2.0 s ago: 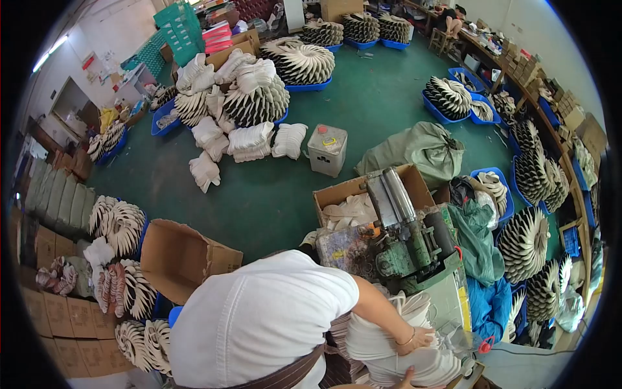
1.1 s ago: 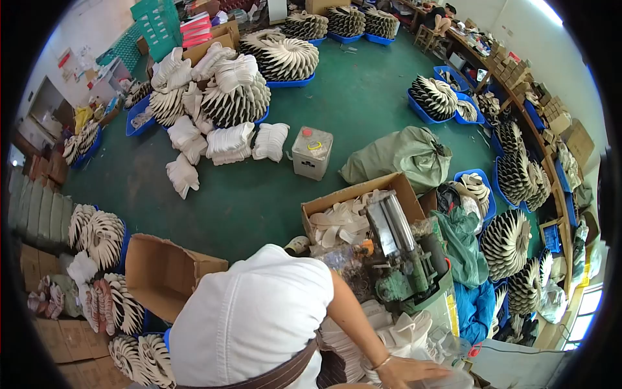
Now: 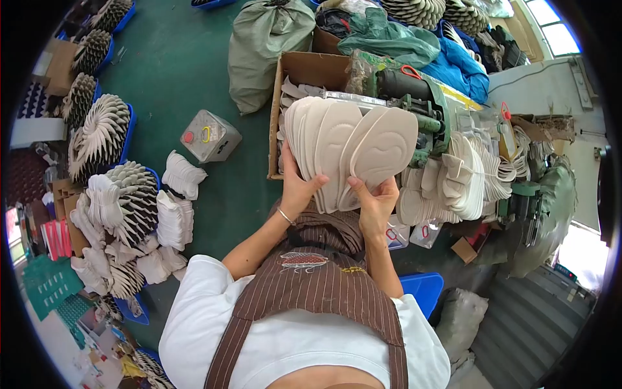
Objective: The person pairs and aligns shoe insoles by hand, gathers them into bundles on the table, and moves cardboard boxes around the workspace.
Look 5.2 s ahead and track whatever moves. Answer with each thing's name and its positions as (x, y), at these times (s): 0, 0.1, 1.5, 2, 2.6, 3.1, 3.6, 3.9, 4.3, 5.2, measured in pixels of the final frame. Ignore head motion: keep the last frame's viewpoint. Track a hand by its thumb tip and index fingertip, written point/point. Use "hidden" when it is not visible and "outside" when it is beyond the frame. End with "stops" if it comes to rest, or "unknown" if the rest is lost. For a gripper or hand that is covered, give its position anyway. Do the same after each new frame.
stack of white insoles: (348, 151) (354, 152) (296, 154) (319, 144) (262, 154) (306, 148) (325, 149) (268, 150) (270, 161) (303, 148)
left hand: (327, 176)/(293, 136) (320, 168)/(298, 135) (274, 153)/(288, 140) (305, 161)/(282, 136) (234, 154)/(260, 138) (297, 154)/(293, 137) (310, 166)/(304, 145) (256, 157)/(279, 132) (244, 167)/(284, 139) (319, 175)/(292, 144)
right hand: (352, 178)/(366, 162) (359, 177)/(372, 162) (328, 155)/(332, 143) (326, 165)/(353, 148) (355, 151)/(355, 145) (316, 167)/(329, 147) (333, 171)/(349, 148) (354, 174)/(363, 162) (354, 174)/(365, 160) (323, 167)/(332, 153)

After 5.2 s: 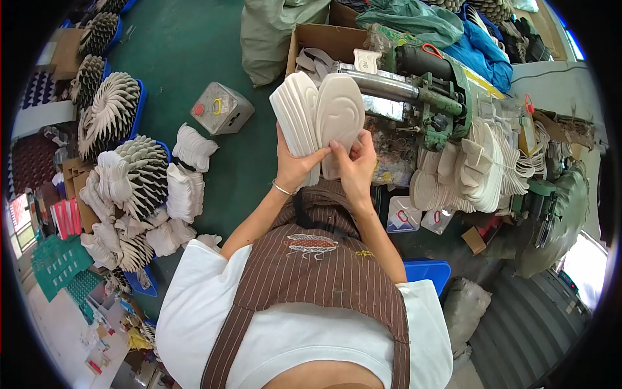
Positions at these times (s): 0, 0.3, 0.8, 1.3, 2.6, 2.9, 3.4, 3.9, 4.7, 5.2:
stack of white insoles: (313, 122) (295, 130) (308, 134) (319, 134) (313, 136) (304, 135) (305, 134) (305, 129) hidden hidden
left hand: (329, 151)/(300, 116) (294, 143)/(309, 124) (301, 147)/(305, 127) (331, 153)/(328, 130) (325, 137)/(322, 128) (322, 134)/(318, 124) (317, 129)/(321, 125) (308, 124)/(320, 122) (405, 167)/(408, 151) (485, 179)/(496, 156)
right hand: (333, 143)/(345, 128) (356, 156)/(371, 137) (366, 140)/(368, 133) (382, 130)/(377, 133) (368, 125)/(365, 127) (373, 135)/(370, 136) (375, 123)/(370, 123) (372, 139)/(372, 140) (473, 188)/(474, 179) (488, 172)/(506, 169)

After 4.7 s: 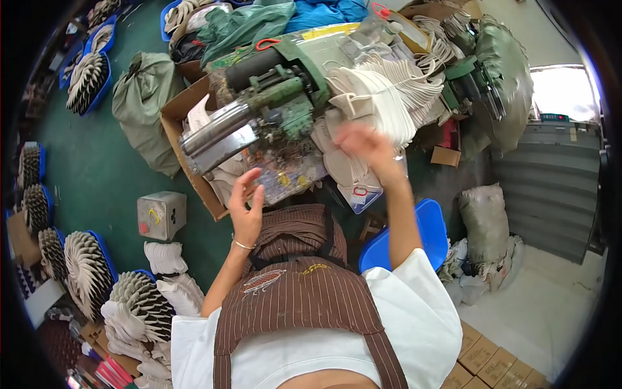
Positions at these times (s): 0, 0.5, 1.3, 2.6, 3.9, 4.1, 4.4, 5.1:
stack of white insoles: (381, 105) (372, 110) (373, 109) (245, 168) (160, 224) (158, 226) (164, 221) (184, 212)
left hand: (263, 186)/(258, 170) (371, 118)/(364, 90) (376, 118)/(372, 104) (283, 204)/(243, 173) (149, 241)/(148, 225) (147, 243)/(147, 226) (148, 242)/(152, 223) (168, 232)/(169, 212)
right hand: (344, 147)/(342, 137) (374, 107)/(397, 87) (388, 111)/(401, 75) (313, 200)/(315, 148) (242, 176)/(245, 164) (241, 184)/(245, 169) (233, 171)/(235, 160) (229, 170)/(229, 172)

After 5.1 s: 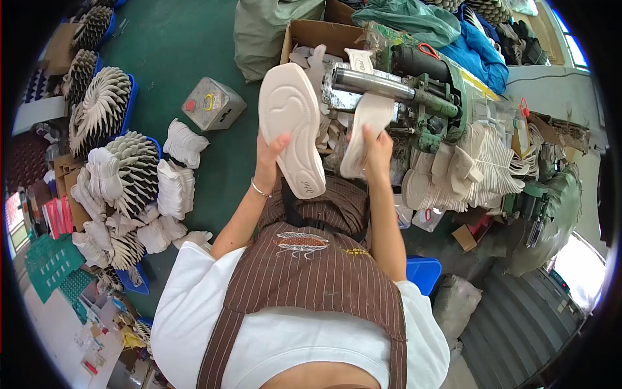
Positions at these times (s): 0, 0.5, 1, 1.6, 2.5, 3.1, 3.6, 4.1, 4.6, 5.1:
stack of white insoles: (291, 126) (314, 115) (325, 119) (275, 127) (297, 118) (285, 123) (297, 131) (297, 125) (305, 129) (312, 128)
left hand: (282, 136)/(286, 116) (313, 144)/(288, 107) (306, 145)/(299, 113) (252, 137)/(295, 111) (315, 141)/(302, 118) (286, 136)/(301, 113) (293, 143)/(309, 119) (322, 147)/(310, 123) (325, 144)/(315, 123) (332, 142)/(318, 126)
right hand: (365, 128)/(360, 128) (324, 151)/(350, 128) (352, 154)/(374, 132) (368, 148)/(395, 132) (321, 145)/(332, 129) (369, 141)/(382, 126) (362, 148)/(366, 135) (365, 141)/(364, 139) (375, 134)/(372, 134) (365, 133)/(362, 133)

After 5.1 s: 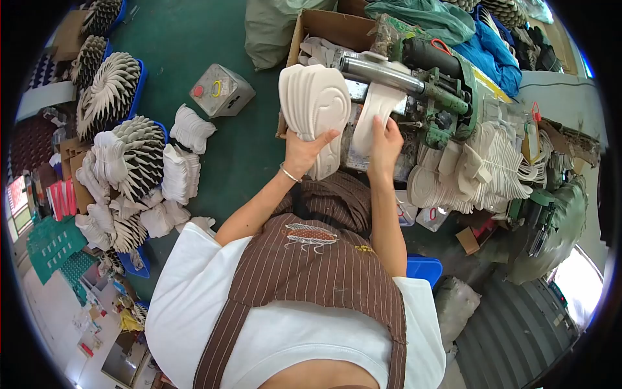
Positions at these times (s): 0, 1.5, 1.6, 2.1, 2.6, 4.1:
stack of white insoles: (316, 115) (303, 116) (312, 116) (326, 119) hidden hidden
left hand: (335, 131)/(322, 114) (323, 120)/(324, 119) (319, 115)/(324, 116) (317, 119)/(331, 120) (357, 129)/(353, 108) (510, 193)/(518, 180)
right hand: (371, 124)/(367, 123) (360, 135)/(359, 134) (376, 122)/(372, 123) (355, 128)/(350, 127) (356, 153)/(351, 156) (559, 255)/(560, 247)

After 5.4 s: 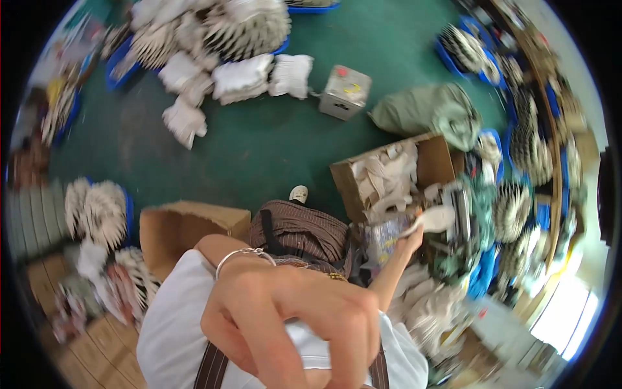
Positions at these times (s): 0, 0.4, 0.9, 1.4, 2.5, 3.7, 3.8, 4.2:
small stack of white insoles: (431, 220) (417, 183) hidden hidden hidden hidden hidden hidden
large tied bundle of white insoles: (242, 77) (242, 77) (242, 77) (242, 77) (242, 77) (218, 66) (218, 61) (212, 39)
left hand: outside (113, 54)/(85, 89) outside (85, 25)/(81, 26) (214, 75)/(205, 82) (192, 73)/(179, 67) (188, 71)/(179, 65) (174, 54)/(170, 45)
right hand: (425, 223)/(421, 219) (421, 203)/(417, 202) (318, 75)/(316, 78) (247, 86)/(247, 89) (267, 63)/(275, 71) (250, 47)/(249, 53) (250, 40)/(249, 46) (245, 16)/(249, 21)

